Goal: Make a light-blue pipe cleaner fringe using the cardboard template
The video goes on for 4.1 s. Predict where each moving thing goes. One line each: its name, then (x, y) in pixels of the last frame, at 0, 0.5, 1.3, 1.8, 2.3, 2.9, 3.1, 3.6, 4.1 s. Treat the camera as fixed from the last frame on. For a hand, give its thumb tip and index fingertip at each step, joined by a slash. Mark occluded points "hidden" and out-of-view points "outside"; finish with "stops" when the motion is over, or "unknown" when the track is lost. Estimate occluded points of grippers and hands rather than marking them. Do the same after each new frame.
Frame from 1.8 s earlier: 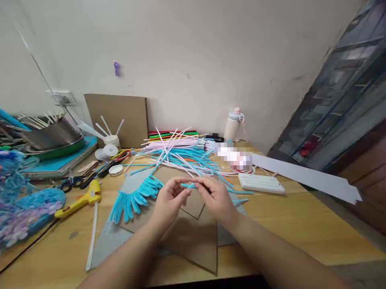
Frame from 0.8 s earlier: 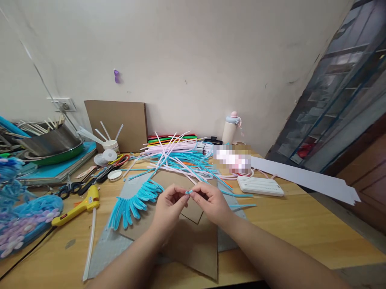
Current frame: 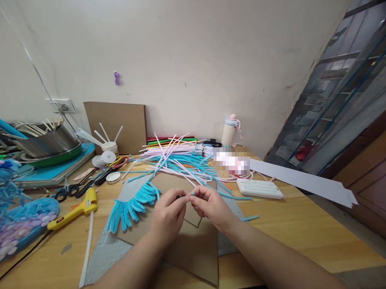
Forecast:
light-blue looped pipe cleaner fringe with tail: (133, 206) (131, 206) (132, 205) (131, 205) (129, 207) (122, 210) (120, 212) (122, 210) (124, 209)
light-blue pipe cleaner: (238, 218) (235, 212) (242, 216) (220, 228) (195, 206) (213, 204) (222, 206) (232, 247) (224, 197)
left hand: (183, 202)/(192, 201) (190, 201)/(192, 193) (189, 202)/(196, 199) (188, 205)/(193, 204) (189, 206)/(189, 208) (179, 192)/(180, 194) (175, 198)/(177, 203) (178, 223)/(181, 229) (182, 241)/(184, 246)
right hand: (190, 196)/(192, 199) (192, 202)/(192, 207) (194, 201)/(194, 207) (194, 203)/(196, 208) (196, 207)/(198, 210) (188, 190)/(190, 193) (186, 197)/(189, 197) (192, 221)/(190, 234) (198, 249)/(203, 254)

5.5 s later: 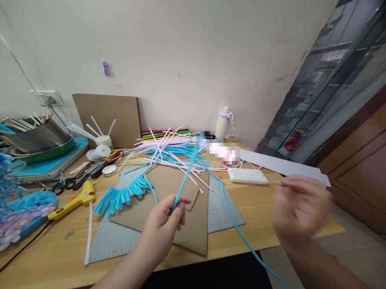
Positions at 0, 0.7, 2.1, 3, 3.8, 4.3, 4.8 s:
light-blue looped pipe cleaner fringe with tail: (124, 195) (122, 201) (84, 268) (89, 265) (89, 258) (80, 270) (82, 260)
light-blue pipe cleaner: (186, 178) (200, 223) outside outside outside outside outside
light-blue pipe cleaner: (240, 233) (252, 245) (194, 257) (190, 269) outside (181, 270) (184, 275)
left hand: (186, 204)/(191, 204) (179, 241)/(181, 254) (180, 286)/(178, 280) outside outside outside/(185, 286) outside
right hand: (255, 189)/(255, 180) (229, 205)/(220, 191) outside/(189, 288) outside outside outside outside

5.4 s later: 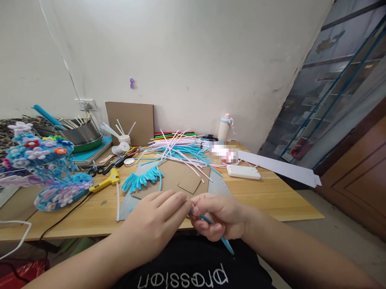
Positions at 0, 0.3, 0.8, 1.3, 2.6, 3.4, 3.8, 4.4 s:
light-blue looped pipe cleaner fringe with tail: (142, 179) (142, 179) (142, 179) (141, 179) (141, 179) (142, 179) (143, 176) (149, 170)
light-blue pipe cleaner: (149, 212) (133, 218) (134, 225) hidden (161, 249) (142, 224) (134, 214) hidden
light-blue pipe cleaner: (222, 238) (223, 242) (226, 247) (229, 252) (247, 177) (257, 165) (239, 189) (178, 155)
left hand: (181, 216)/(192, 211) (186, 228)/(185, 229) (184, 235)/(185, 239) (183, 234)/(187, 241) (184, 237)/(187, 244) (186, 234)/(187, 237) (181, 217)/(179, 224) (160, 128)/(165, 121)
right hand: (193, 214)/(197, 215) (194, 222)/(196, 232) (197, 236)/(203, 240) (198, 233)/(198, 236) (200, 242)/(205, 250) (201, 232)/(205, 236) (198, 212)/(194, 210) (187, 176)/(183, 179)

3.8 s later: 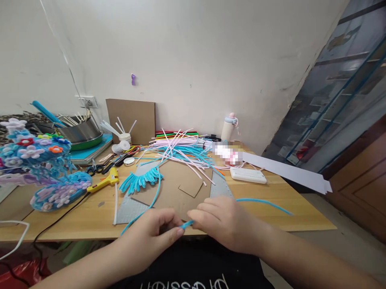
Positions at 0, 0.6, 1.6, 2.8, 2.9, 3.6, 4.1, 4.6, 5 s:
light-blue looped pipe cleaner fringe with tail: (141, 181) (148, 175) (141, 175) (142, 172) (142, 172) (143, 177) stops
light-blue pipe cleaner: (247, 200) (180, 158) (141, 163) (128, 183) (125, 185) (135, 220) (128, 227) (124, 239) (124, 238)
light-blue pipe cleaner: hidden hidden hidden (199, 151) (191, 156) (223, 237) (191, 195) (191, 199) (191, 199)
left hand: (182, 229)/(178, 237) (161, 128)/(167, 120) (183, 205)/(191, 200) (168, 193)/(177, 187) (167, 187)/(173, 182) (188, 200)/(189, 206) (181, 202)/(184, 197) (183, 203)/(186, 201) (184, 206)/(187, 204)
right hand: (201, 224)/(196, 221) (189, 182)/(185, 185) (173, 182)/(173, 188) (208, 152)/(205, 151) (202, 158)/(199, 161) (193, 205)/(187, 190) (192, 202)/(186, 201) (190, 205)/(186, 205) (194, 202)/(189, 209)

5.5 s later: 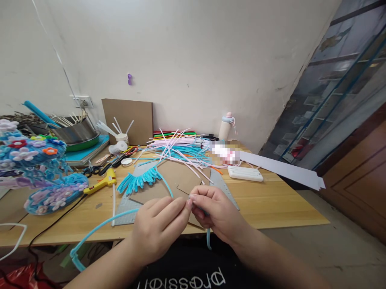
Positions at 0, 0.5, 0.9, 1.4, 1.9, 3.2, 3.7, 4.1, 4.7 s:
light-blue pipe cleaner: (121, 215) (116, 224) (115, 224) (112, 215) (109, 215) (146, 274) (116, 224) (150, 273) (118, 212)
light-blue pipe cleaner: (209, 235) (187, 196) (207, 214) (235, 241) (227, 253) (228, 193) (236, 267) (230, 190) (235, 270)
left hand: (181, 216)/(194, 208) (174, 215)/(189, 203) (180, 212)/(197, 200) (178, 211)/(183, 211) (177, 222)/(181, 220) (184, 238)/(183, 243) (183, 236)/(184, 244) (191, 241)/(190, 251) (185, 241)/(182, 242)
right hand: (189, 195)/(196, 209) (186, 205)/(185, 209) (187, 207)/(187, 215) (184, 211)/(188, 216) (189, 216)/(192, 229) (194, 243)/(206, 250) (197, 239)/(199, 238) (201, 239)/(205, 246) (197, 231)/(199, 238)

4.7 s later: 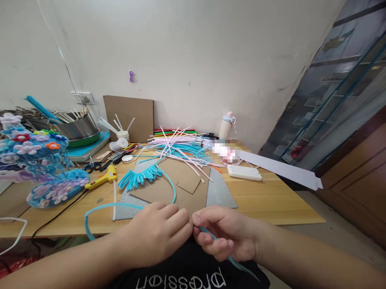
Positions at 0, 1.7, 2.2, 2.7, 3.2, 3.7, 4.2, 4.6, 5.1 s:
light-blue looped pipe cleaner fringe with tail: (140, 177) (142, 174) (144, 166) (142, 166) (143, 170) (140, 171) (139, 173) (139, 172) (140, 170)
light-blue pipe cleaner: (232, 260) (191, 197) (169, 187) (163, 181) (198, 194) (184, 184) (188, 192) (185, 186) (183, 182)
light-blue pipe cleaner: hidden hidden hidden (197, 128) (203, 167) (195, 190) (223, 222) (213, 211) (202, 212)
left hand: (185, 233)/(181, 235) (209, 228)/(220, 227) (156, 197)/(165, 187) (155, 191)/(163, 179) (192, 197)/(195, 199) (183, 202)/(183, 206) (180, 198)/(180, 208) (179, 194)/(180, 204) (189, 183)/(186, 182)
right hand: (196, 224)/(199, 230) (176, 179)/(174, 181) (202, 141)/(201, 141) (200, 139)/(201, 132) (205, 170)/(211, 167) (208, 201)/(201, 188) (203, 178)/(199, 180) (203, 177)/(200, 171) (190, 180)/(191, 180)

